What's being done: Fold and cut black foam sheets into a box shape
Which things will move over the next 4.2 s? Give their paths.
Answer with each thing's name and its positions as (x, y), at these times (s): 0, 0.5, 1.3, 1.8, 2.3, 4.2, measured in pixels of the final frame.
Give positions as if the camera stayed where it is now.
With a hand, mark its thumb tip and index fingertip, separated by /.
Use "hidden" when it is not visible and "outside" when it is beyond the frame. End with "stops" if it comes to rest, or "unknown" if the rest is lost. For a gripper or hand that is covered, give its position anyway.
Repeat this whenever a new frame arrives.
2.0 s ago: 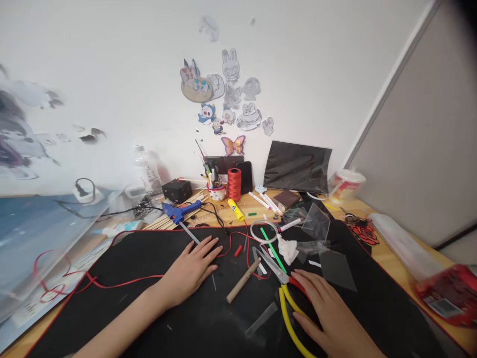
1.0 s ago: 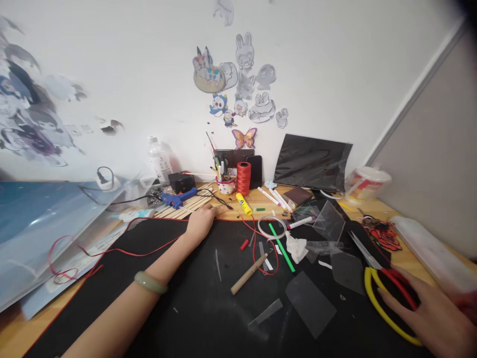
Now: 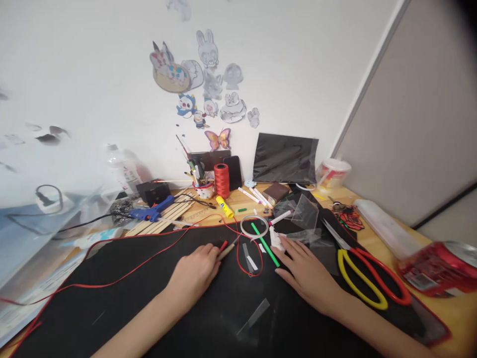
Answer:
wooden-handled tool: (226, 252) (180, 231) (172, 238) stops
thin white tape ring: (254, 227) (254, 227) (236, 204) (239, 199) stops
green pen: (265, 245) (265, 245) (265, 245) (273, 244) (282, 250) (272, 251)
crumpled white tissue: (277, 239) (295, 233) (295, 233) (295, 233) (295, 228) (307, 247)
clear plastic pack of black sheets: (285, 159) (285, 159) (285, 159) (285, 159) hidden outside
clear plastic piece: (306, 213) (306, 209) (340, 172) (301, 183) hidden hidden
translucent rounded plastic sheet: (305, 280) (320, 274) stops
left hand: (217, 259)/(216, 258) (206, 232)/(205, 219) (242, 216)/(241, 210) (271, 222)/(272, 213) (292, 256)/(288, 231) (181, 287)/(176, 293)
right hand: (279, 268)/(272, 248) (299, 224)/(299, 207) (353, 173)/(348, 157) (303, 179)/(301, 177) unknown

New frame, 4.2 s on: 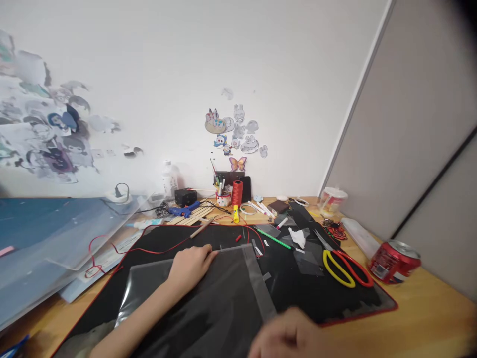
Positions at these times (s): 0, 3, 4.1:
clear plastic pack of black sheets: (198, 303) (222, 320) (232, 308)
left hand: (215, 250)/(209, 258) (226, 253)/(224, 248) (224, 254)/(221, 250)

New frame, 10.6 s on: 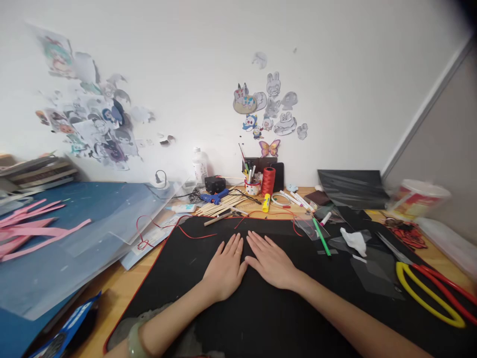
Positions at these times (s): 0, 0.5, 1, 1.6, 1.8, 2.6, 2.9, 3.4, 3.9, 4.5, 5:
black foam sheet: (253, 283) (256, 283) (260, 279) (259, 281) (258, 280) (257, 274) (257, 273) (268, 294) (280, 294) (289, 217) (313, 235)
left hand: (249, 260)/(244, 240) (248, 284)/(243, 254) (244, 261)/(242, 239) (226, 237)/(226, 227) (223, 234)/(223, 225) (222, 231)/(221, 224) (228, 228)/(230, 221) outside/(274, 299) (255, 318)/(262, 313) (224, 220)/(234, 206) (235, 215)/(226, 198)
right hand: (248, 257)/(248, 237) (277, 243)/(275, 227) (278, 246)/(272, 229) (290, 259)/(276, 239) unknown

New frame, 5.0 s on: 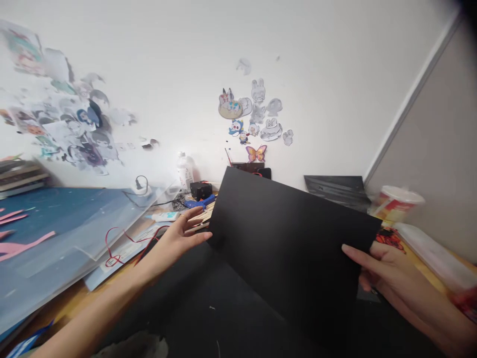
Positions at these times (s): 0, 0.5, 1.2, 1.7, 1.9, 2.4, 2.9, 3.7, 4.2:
black foam sheet: (291, 249) (268, 272) (270, 301) (269, 302) (266, 302) (262, 301) (264, 299) (253, 273) (260, 294)
left hand: (210, 228)/(205, 208) (210, 235)/(210, 220) outside/(249, 314) outside/(247, 314) outside/(246, 312) outside/(247, 310) (231, 353)/(247, 314) (227, 300)/(209, 329) (220, 355)/(230, 329)

